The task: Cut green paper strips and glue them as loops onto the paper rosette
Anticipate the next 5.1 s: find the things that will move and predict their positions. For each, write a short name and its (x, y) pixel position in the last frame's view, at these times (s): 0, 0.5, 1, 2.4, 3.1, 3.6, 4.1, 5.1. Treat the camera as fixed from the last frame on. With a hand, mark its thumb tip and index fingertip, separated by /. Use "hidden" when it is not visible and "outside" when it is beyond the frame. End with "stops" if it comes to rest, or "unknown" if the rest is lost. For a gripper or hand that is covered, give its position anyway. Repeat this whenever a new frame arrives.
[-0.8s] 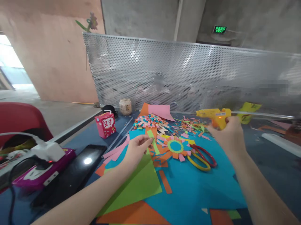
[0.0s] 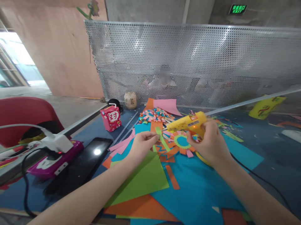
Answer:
multicolored paper rosette: (182, 141) (182, 141) (182, 141) (182, 141) (182, 141) (182, 141) (185, 136) (188, 135)
green paper strip: (162, 139) (165, 143) (164, 142) (165, 143) (161, 138) (158, 131) (157, 130) (155, 124)
yellow hot glue gun: (190, 122) (188, 123) (189, 122) (185, 125) (223, 115) (218, 125) (234, 139) (234, 139)
left hand: (162, 136)/(162, 139) (164, 140)/(164, 142) (163, 138)/(163, 140) (163, 138)/(162, 140) (161, 135)/(160, 136) (159, 133)/(159, 129) (160, 132)/(158, 130) (156, 125)/(155, 125)
right hand: (188, 132)/(198, 128) (188, 133)/(196, 130) (192, 132)/(198, 129) (191, 133)/(193, 130) (217, 123)/(228, 119) (207, 128)/(213, 130) (195, 129)/(199, 130) (195, 130)/(196, 120)

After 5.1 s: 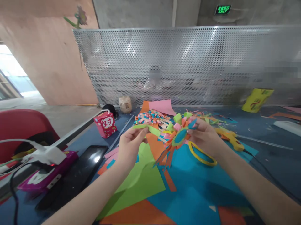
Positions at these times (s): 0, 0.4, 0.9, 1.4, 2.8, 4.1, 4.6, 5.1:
multicolored paper rosette: (180, 136) (175, 141) (174, 140) (173, 140) (174, 136) (173, 142) stops
green paper strip: (148, 128) (149, 134) (148, 134) (142, 132) (140, 129) (146, 137) stops
left hand: (148, 128)/(148, 129) (153, 135)/(153, 135) (152, 135)/(152, 135) (148, 132)/(147, 134) (146, 128)/(142, 130) (154, 137)/(146, 140) (155, 138)/(148, 142) (157, 139)/(153, 137)
right hand: (187, 130)/(187, 120) (181, 134)/(182, 125) (182, 134)/(183, 124) (179, 135)/(184, 134) (181, 137)/(183, 133) (180, 139)/(182, 133) stops

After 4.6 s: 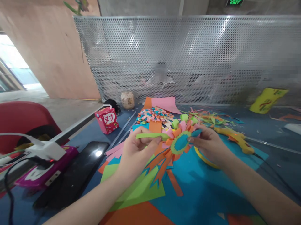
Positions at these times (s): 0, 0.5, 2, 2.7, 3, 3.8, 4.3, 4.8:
multicolored paper rosette: (181, 142) (180, 142) (177, 144) (176, 143) (176, 143) (175, 143) (191, 126) (179, 140)
green paper strip: (152, 136) (152, 137) (152, 135) (152, 134) (151, 134) (149, 136) (164, 104) (151, 122)
left hand: (161, 138)/(154, 142) (164, 139)/(158, 137) (165, 140)/(162, 132) (165, 138)/(158, 133) (163, 138)/(157, 135) (163, 137)/(153, 139) (133, 119)/(143, 117) (152, 128)/(154, 123)
right hand: (187, 139)/(190, 134) (186, 139)/(189, 134) (190, 164)/(182, 161) (188, 166)/(179, 160) (188, 167)/(178, 160) (189, 169)/(176, 162) (202, 128)/(204, 122) (188, 136)/(193, 128)

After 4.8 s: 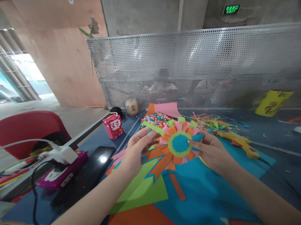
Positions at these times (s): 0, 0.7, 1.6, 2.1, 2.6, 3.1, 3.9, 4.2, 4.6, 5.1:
multicolored paper rosette: (180, 144) (180, 143) (189, 136) (188, 138) (172, 128) (169, 128) (163, 126) (161, 125) (160, 124) (158, 124)
green paper strip: (153, 128) (151, 133) (173, 156) (177, 170) (172, 153) (169, 150) (168, 146) (166, 145) (165, 145) (163, 143)
yellow hot glue gun: (239, 140) (239, 140) (239, 140) (239, 140) (229, 134) (236, 128) (188, 123) stops
left hand: (154, 133)/(156, 129) (156, 135)/(156, 137) (146, 128)/(154, 133) (160, 143)/(168, 145) (159, 141)/(155, 139) (156, 140)/(153, 140) (153, 136)/(151, 137) (153, 135)/(151, 137) (152, 135)/(149, 136) (150, 134)/(146, 136)
right hand: (188, 140)/(192, 132) (189, 140)/(193, 132) (201, 139)/(202, 138) (199, 142)/(197, 141) (222, 131)/(239, 133) (231, 129)/(240, 136) (199, 135)/(201, 132) stops

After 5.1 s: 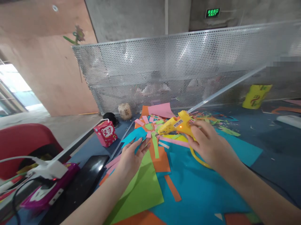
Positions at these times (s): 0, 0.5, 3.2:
multicolored paper rosette: (150, 128) (151, 128) (167, 126)
green paper strip: (156, 146) (158, 147) (161, 118)
yellow hot glue gun: (176, 124) (177, 124) (221, 133)
left hand: (142, 138)/(138, 141) (144, 139)/(140, 142) (152, 185)/(168, 165)

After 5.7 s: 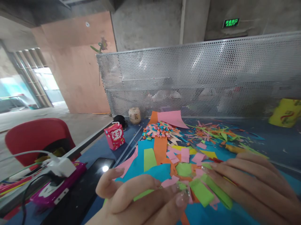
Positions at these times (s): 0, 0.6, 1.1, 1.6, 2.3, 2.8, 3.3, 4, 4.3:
multicolored paper rosette: (185, 174) (184, 174) (184, 174) (182, 169) (194, 178) (187, 176) (180, 185) (183, 187) (183, 186)

